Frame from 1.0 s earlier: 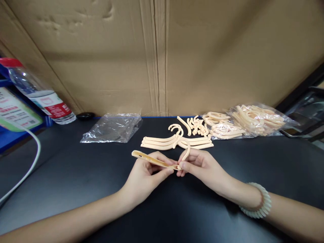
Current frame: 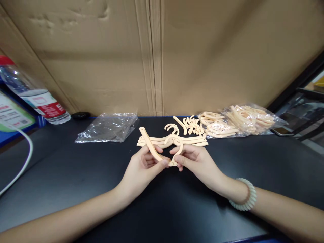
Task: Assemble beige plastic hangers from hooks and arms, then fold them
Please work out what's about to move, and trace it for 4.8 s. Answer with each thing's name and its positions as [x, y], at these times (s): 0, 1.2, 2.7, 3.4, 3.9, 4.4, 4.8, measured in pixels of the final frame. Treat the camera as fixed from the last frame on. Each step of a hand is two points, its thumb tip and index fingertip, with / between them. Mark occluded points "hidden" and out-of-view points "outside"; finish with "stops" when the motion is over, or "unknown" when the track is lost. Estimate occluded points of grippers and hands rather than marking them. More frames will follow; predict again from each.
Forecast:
beige plastic hanger: [165, 161] [160, 156] [166, 162] [167, 164] [168, 165] [169, 166] [168, 162]
beige hanger arm: [181, 124] [179, 122] [187, 142] stops
left hand: [170, 160]/[162, 152] [169, 157]/[164, 156] [171, 165]/[159, 162] [170, 167]/[158, 162] [171, 168]/[161, 163] [171, 167]/[159, 160] [170, 164]/[158, 159]
right hand: [174, 156]/[171, 153] [187, 129]/[182, 132] [176, 158]/[175, 154] [176, 159]/[175, 157] [174, 162]/[173, 159] [173, 163]/[174, 161] [171, 162]/[173, 160]

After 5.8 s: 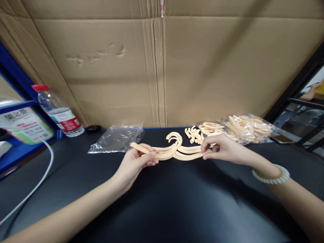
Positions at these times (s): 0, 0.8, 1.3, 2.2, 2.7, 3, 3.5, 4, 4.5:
beige plastic hanger: [174, 153] [174, 158] [174, 158] [156, 151] [158, 144] [164, 142] [165, 142] [166, 143] [166, 144]
beige hanger arm: [190, 157] [189, 162] [182, 162] hidden hidden hidden hidden [181, 148] [181, 148]
beige plastic hanger: [176, 150] [176, 150] [173, 154] [157, 149] [158, 143] [164, 140] [166, 139] stops
beige plastic hanger: [177, 146] [177, 146] [174, 150] [158, 146] [159, 140] [165, 138] [166, 136] stops
beige plastic hanger: [179, 143] [179, 143] [175, 146] [159, 142] [160, 137] [167, 135] stops
left hand: [159, 153]/[154, 153] [149, 161]/[147, 165] [169, 178]/[168, 155] [160, 161]/[148, 143] [160, 149]/[150, 137] [165, 147]/[156, 135] [164, 148]/[159, 133] [157, 155]/[159, 146] [156, 155]/[159, 147]
right hand: [202, 156]/[204, 155] [203, 156]/[204, 158] [180, 169]/[180, 147] [160, 160]/[165, 141] [162, 149]/[164, 135] [168, 145]/[170, 133] [175, 137]/[175, 131] [198, 130]/[197, 126] [189, 132]/[188, 128]

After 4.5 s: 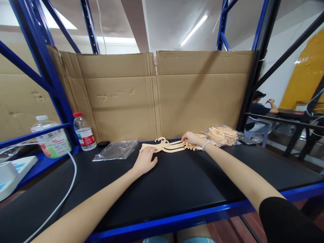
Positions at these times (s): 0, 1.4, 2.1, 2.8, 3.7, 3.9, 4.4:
beige hanger end extension: hidden [184, 133] [185, 130] [191, 138] [190, 145] stops
right hand: [180, 141]/[180, 139] [189, 133]/[188, 131] [189, 133]/[191, 130] [187, 139]/[188, 139] [186, 149]/[188, 149] stops

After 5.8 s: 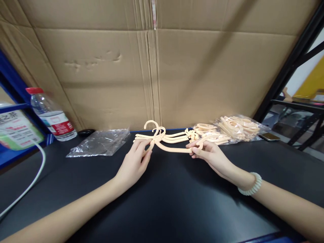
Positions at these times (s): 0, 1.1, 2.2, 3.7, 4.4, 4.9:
beige plastic hanger: [156, 142] [165, 154] [166, 152] stops
beige hanger arm: [174, 150] [183, 158] stops
beige hanger end extension: [200, 144] [208, 157] [213, 155] [210, 159] stops
left hand: [150, 151]/[154, 144] [146, 162]/[151, 163] [134, 163]/[134, 164] [134, 164]/[130, 166] [134, 165]/[131, 166] [131, 165]/[129, 167]
right hand: [192, 149]/[191, 149] [208, 157]/[211, 157] [209, 152]/[207, 151] [207, 161]/[213, 159] [209, 158]/[212, 157] [209, 159]/[214, 159]

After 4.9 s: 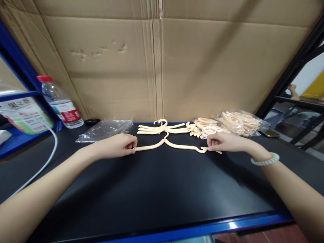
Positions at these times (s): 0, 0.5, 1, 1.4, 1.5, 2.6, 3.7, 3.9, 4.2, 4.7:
beige plastic hanger: [164, 130] [164, 130] [164, 130] [164, 130] [164, 129] [160, 119] [165, 131] [164, 130] [164, 132] [168, 134]
beige hanger end extension: hidden hidden hidden hidden hidden [215, 118] [212, 122] [210, 124] [206, 127] [207, 127]
left hand: [134, 151]/[132, 153] [134, 151]/[132, 153] [141, 138]/[141, 137] [144, 138]/[147, 133] [145, 137]/[147, 134] [138, 132]/[141, 133] [142, 139]/[145, 140] [142, 139]/[145, 140] [143, 139]/[146, 139] [144, 140]/[148, 140]
right hand: [207, 150]/[212, 150] [207, 149]/[212, 149] [204, 137]/[207, 140] [197, 131]/[193, 129] [194, 132]/[189, 128] [211, 118]/[207, 118] [199, 132]/[200, 132] [199, 132]/[200, 135] stops

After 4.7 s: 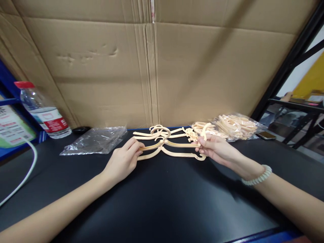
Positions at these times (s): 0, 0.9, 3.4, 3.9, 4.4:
beige plastic hanger: [165, 141] [160, 132] [162, 149] stops
beige hanger end extension: [205, 131] [217, 129] [209, 154] stops
left hand: [139, 150]/[143, 150] [134, 147]/[136, 147] unknown
right hand: [197, 140]/[197, 143] [206, 128]/[202, 130] unknown

